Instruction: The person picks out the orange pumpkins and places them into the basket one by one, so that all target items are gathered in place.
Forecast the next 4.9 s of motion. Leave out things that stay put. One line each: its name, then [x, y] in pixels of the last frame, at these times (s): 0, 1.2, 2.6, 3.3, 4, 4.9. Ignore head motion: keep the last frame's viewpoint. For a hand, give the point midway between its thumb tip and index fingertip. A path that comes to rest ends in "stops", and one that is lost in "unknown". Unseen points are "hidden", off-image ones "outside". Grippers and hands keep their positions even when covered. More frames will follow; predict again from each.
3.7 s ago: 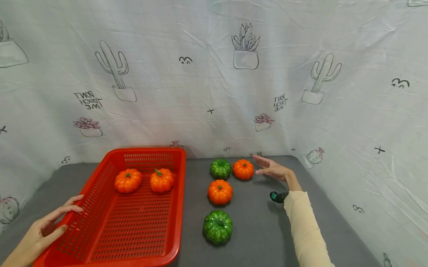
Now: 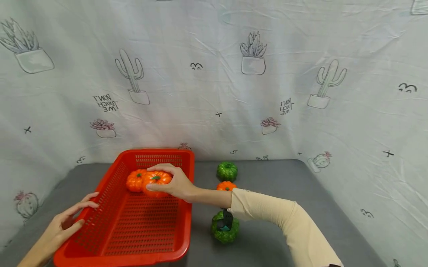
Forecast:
orange pumpkin: [157, 184] [140, 191] [132, 200] [134, 204] [132, 207] [128, 211]
right hand: [144, 180] [131, 189] [121, 199] [124, 204] stops

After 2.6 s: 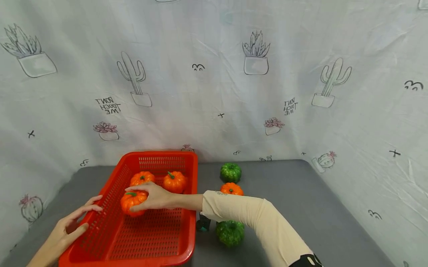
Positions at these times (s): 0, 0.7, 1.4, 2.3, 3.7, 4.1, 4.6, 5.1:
orange pumpkin: [135, 203] [137, 206] [136, 210] [132, 213] stops
right hand: [124, 202] [128, 207] [128, 210] [127, 210] [132, 199] [160, 180] [210, 175] [229, 188]

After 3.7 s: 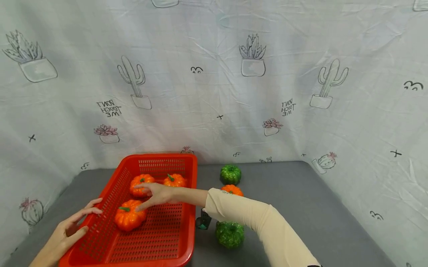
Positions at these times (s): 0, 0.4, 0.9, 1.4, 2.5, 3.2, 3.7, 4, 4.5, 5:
right hand: [132, 200] [159, 181] [209, 176] [228, 190] [225, 197] [225, 193] [226, 187] [225, 184] [221, 182] [215, 182]

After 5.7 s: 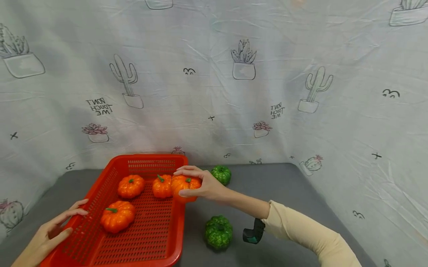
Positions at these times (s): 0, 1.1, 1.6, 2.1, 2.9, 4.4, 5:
orange pumpkin: [186, 188] [155, 203] [150, 208] [149, 209] [152, 214] [157, 215] [155, 216]
right hand: [175, 186] [148, 206] [142, 210] [140, 211] [144, 219] [149, 223] [147, 222]

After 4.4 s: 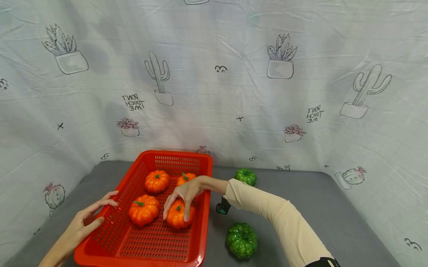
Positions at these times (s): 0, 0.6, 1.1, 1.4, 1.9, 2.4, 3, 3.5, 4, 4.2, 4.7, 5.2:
right hand: [171, 220] [170, 220] [172, 219] [174, 219] [175, 219] [175, 220] [176, 221] [175, 221] [175, 220] [175, 220] [176, 217] [176, 212]

